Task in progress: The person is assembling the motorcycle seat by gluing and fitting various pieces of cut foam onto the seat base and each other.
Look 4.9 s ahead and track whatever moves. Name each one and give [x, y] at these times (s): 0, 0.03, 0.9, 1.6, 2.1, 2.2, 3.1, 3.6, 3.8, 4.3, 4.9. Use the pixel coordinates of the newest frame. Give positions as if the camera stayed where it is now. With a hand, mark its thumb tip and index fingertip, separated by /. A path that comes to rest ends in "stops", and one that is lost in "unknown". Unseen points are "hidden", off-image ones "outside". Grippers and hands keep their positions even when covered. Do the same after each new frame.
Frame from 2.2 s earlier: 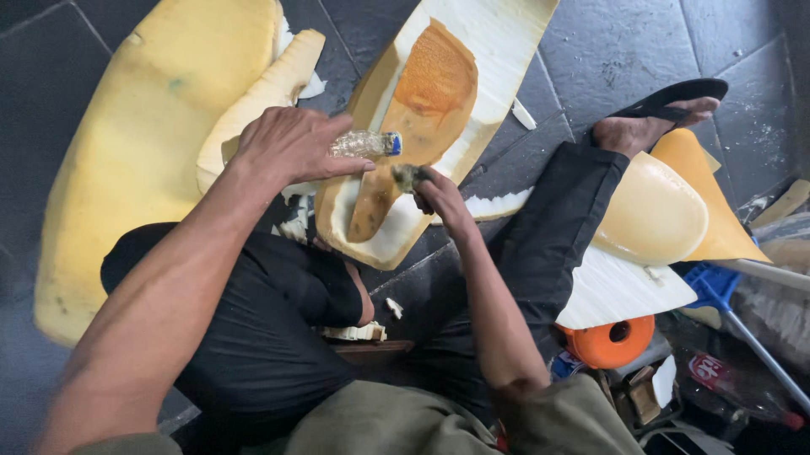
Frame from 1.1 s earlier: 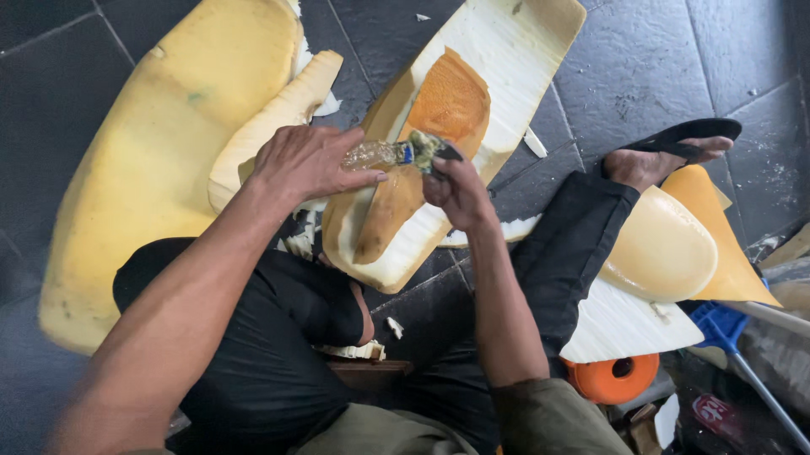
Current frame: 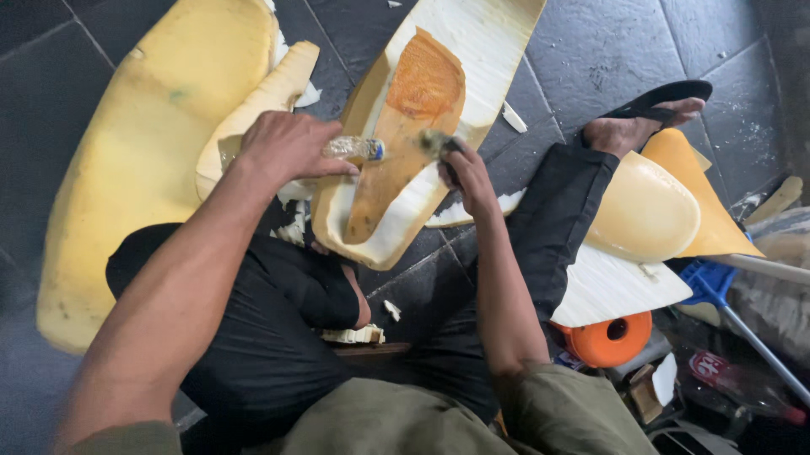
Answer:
clear plastic glue bottle with blue neck: [333, 148] [330, 144] [325, 134] [334, 144] [331, 138] [339, 146] [336, 127] [327, 123] [327, 116] [318, 106] [319, 101]
glue-crusted dark scraper: [438, 142] [448, 140] [389, 227] [427, 159] [376, 196] [406, 177] [440, 89] [426, 84] [400, 126] [416, 100] [402, 35]
left hand: [360, 176]/[327, 154] [357, 175]/[326, 151] [355, 166]/[317, 132] [360, 175]/[319, 147] [364, 169]/[322, 145] [369, 176]/[332, 155] [360, 152]/[325, 136] [353, 142]/[320, 127] [356, 135]/[322, 124] [348, 121]/[317, 115] [350, 122]/[317, 103]
right hand: [439, 159]/[437, 157] [445, 154]/[443, 152] [399, 237]/[393, 231] [433, 174]/[425, 168] [396, 197]/[392, 202] [410, 194]/[408, 193] [439, 113]/[434, 109] [430, 101]/[425, 100] [408, 135]/[408, 138] [430, 101]/[430, 113] [411, 50]/[404, 46]

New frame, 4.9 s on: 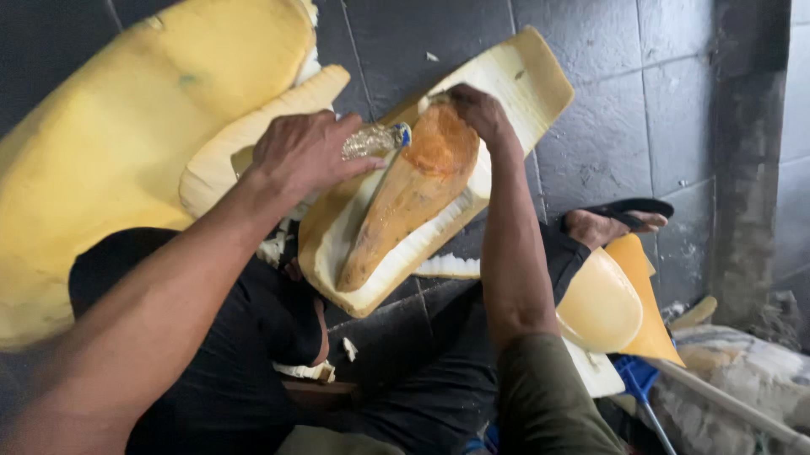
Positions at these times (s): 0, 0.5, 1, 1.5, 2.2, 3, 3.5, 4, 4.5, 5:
clear plastic glue bottle with blue neck: [354, 143] [359, 150] [352, 144] [347, 168] [338, 160] [349, 186] [330, 161] [330, 164] [335, 170] [326, 162]
glue-crusted dark scraper: [440, 97] [467, 123] [478, 188] [484, 163] [424, 138] [430, 202] [336, 263] [343, 270] [386, 244] [382, 249]
left hand: [381, 173]/[350, 143] [390, 179]/[353, 156] [382, 178]/[347, 151] [372, 198]/[337, 170] [362, 189]/[333, 162] [372, 229]/[351, 182] [360, 198]/[319, 159] [360, 207]/[324, 165] [364, 214]/[332, 169] [357, 210]/[323, 166]
right hand: [446, 114]/[438, 107] [473, 127]/[470, 119] [465, 209]/[461, 207] [463, 178]/[464, 171] [418, 150]/[414, 144] [417, 228]/[420, 237] [344, 266]/[343, 271] [364, 288]/[358, 277] [397, 262]/[393, 251] [383, 271]/[379, 268]

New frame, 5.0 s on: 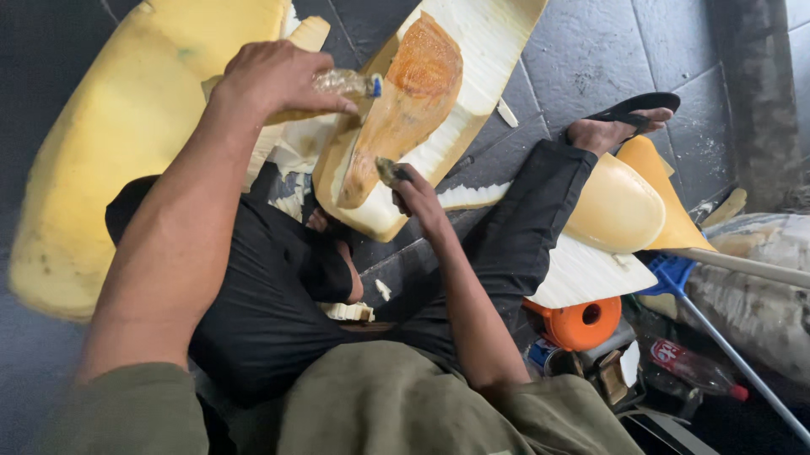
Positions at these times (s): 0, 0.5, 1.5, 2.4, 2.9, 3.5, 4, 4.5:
clear plastic glue bottle with blue neck: [324, 85] [354, 59] [352, 63] [373, 79] [374, 72] [371, 81] [354, 72] [363, 96]
glue-crusted dark scraper: [392, 172] [493, 149] [463, 79] [436, 54] [430, 56] [412, 39] [396, 43] [409, 65]
tapered orange-brown foam piece: [404, 106] [404, 106] [404, 106] [404, 106] [406, 121] [478, 117] [674, 297] [611, 339]
left hand: [360, 123]/[323, 95] [384, 96]/[359, 55] [378, 98]/[360, 58] [400, 119]/[394, 55] [396, 117]/[392, 56] [391, 108]/[382, 61] [372, 92]/[372, 56] [382, 118]/[377, 79]
right hand: [397, 192]/[393, 191] [496, 172]/[495, 166] [470, 105]/[465, 94] [457, 151]/[457, 137] [426, 145]/[422, 142] [502, 139]/[499, 141] [687, 339]/[689, 339] [568, 328]/[570, 318]

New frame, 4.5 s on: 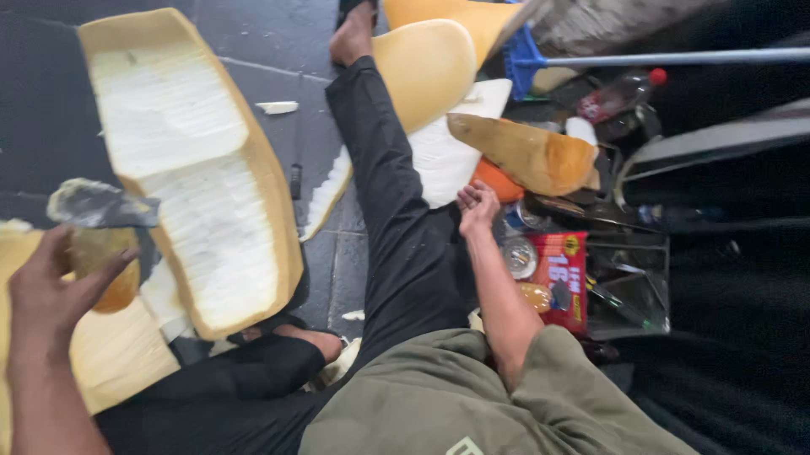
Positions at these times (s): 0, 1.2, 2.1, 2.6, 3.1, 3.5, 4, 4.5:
clear plastic glue bottle with blue neck: [101, 262] [184, 274] [187, 268] [152, 255] [155, 254] [160, 257] [174, 261] [174, 260]
glue-crusted dark scraper: [101, 205] [251, 243] [253, 230] [264, 140] [251, 190] [275, 212] [271, 161] [274, 201]
left hand: [136, 256]/[99, 238] [217, 290]/[177, 277] [222, 276]/[172, 276] [189, 257]/[151, 258] [188, 258]/[153, 260] [195, 260]/[166, 260] [206, 265]/[178, 263] [205, 265]/[179, 261]
right hand: [482, 189]/[479, 180] [265, 250]/[256, 253] [267, 241]/[254, 237] [281, 152]/[266, 147] [247, 179]/[248, 182] [281, 196]/[276, 199] [272, 168]/[269, 168] [273, 200]/[273, 204]

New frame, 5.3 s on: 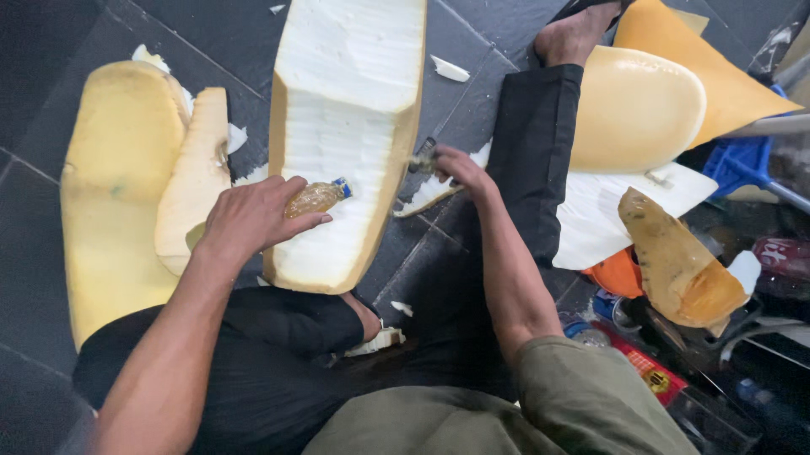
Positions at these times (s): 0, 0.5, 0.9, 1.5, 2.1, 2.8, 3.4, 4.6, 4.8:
clear plastic glue bottle with blue neck: [300, 203] [307, 195] [299, 205] [283, 204] [284, 205] [271, 198] [300, 199] [291, 202] [285, 207]
glue-crusted dark scraper: [425, 161] [400, 182] [416, 165] [377, 155] [374, 126] [344, 250] [374, 187] [383, 182] [360, 222]
large carved white seat foam with yellow edges: [346, 111] [346, 111] [346, 111] [346, 111] [346, 111] [329, 123] [348, 57] stops
left hand: [329, 224]/[306, 200] [334, 223]/[309, 201] [324, 226]/[296, 208] [311, 226]/[282, 209] [315, 222]/[287, 209] [308, 217]/[277, 199] [332, 220]/[301, 201] [328, 217]/[306, 201] [320, 208]/[301, 198]
right hand: [439, 158]/[427, 160] [419, 209]/[402, 212] [417, 165]/[412, 157] [390, 156]/[385, 142] [375, 148]/[369, 131] [352, 269]/[340, 265] [398, 198]/[394, 183] [387, 209]/[375, 201] [378, 243]/[371, 232]

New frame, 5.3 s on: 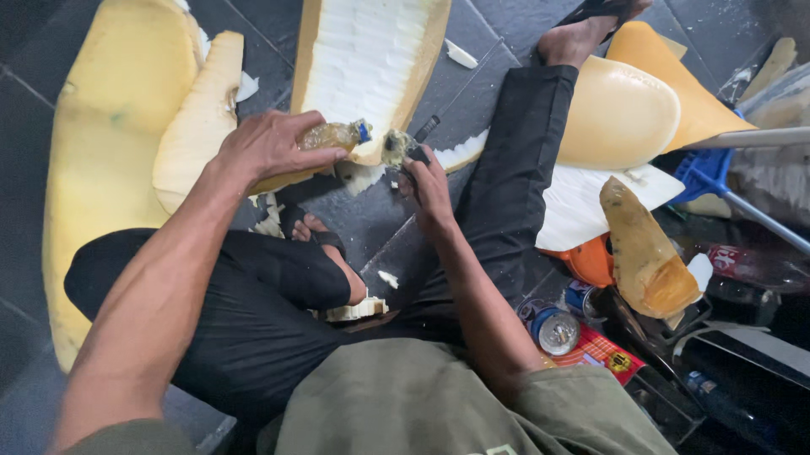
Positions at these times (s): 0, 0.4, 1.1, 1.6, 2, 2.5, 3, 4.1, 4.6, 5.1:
glue-crusted dark scraper: [401, 149] [369, 171] [408, 144] [418, 119] [394, 166] [419, 120] [410, 141] [391, 137] [380, 151] [386, 152]
right hand: [410, 165]/[404, 158] [385, 184]/[368, 178] [420, 148]/[408, 153] [429, 124]/[415, 127] [405, 169]/[398, 173] [422, 134]/[416, 123] [425, 132]/[412, 131] [407, 152]/[398, 144] [403, 142]/[392, 134] [402, 164]/[402, 172]

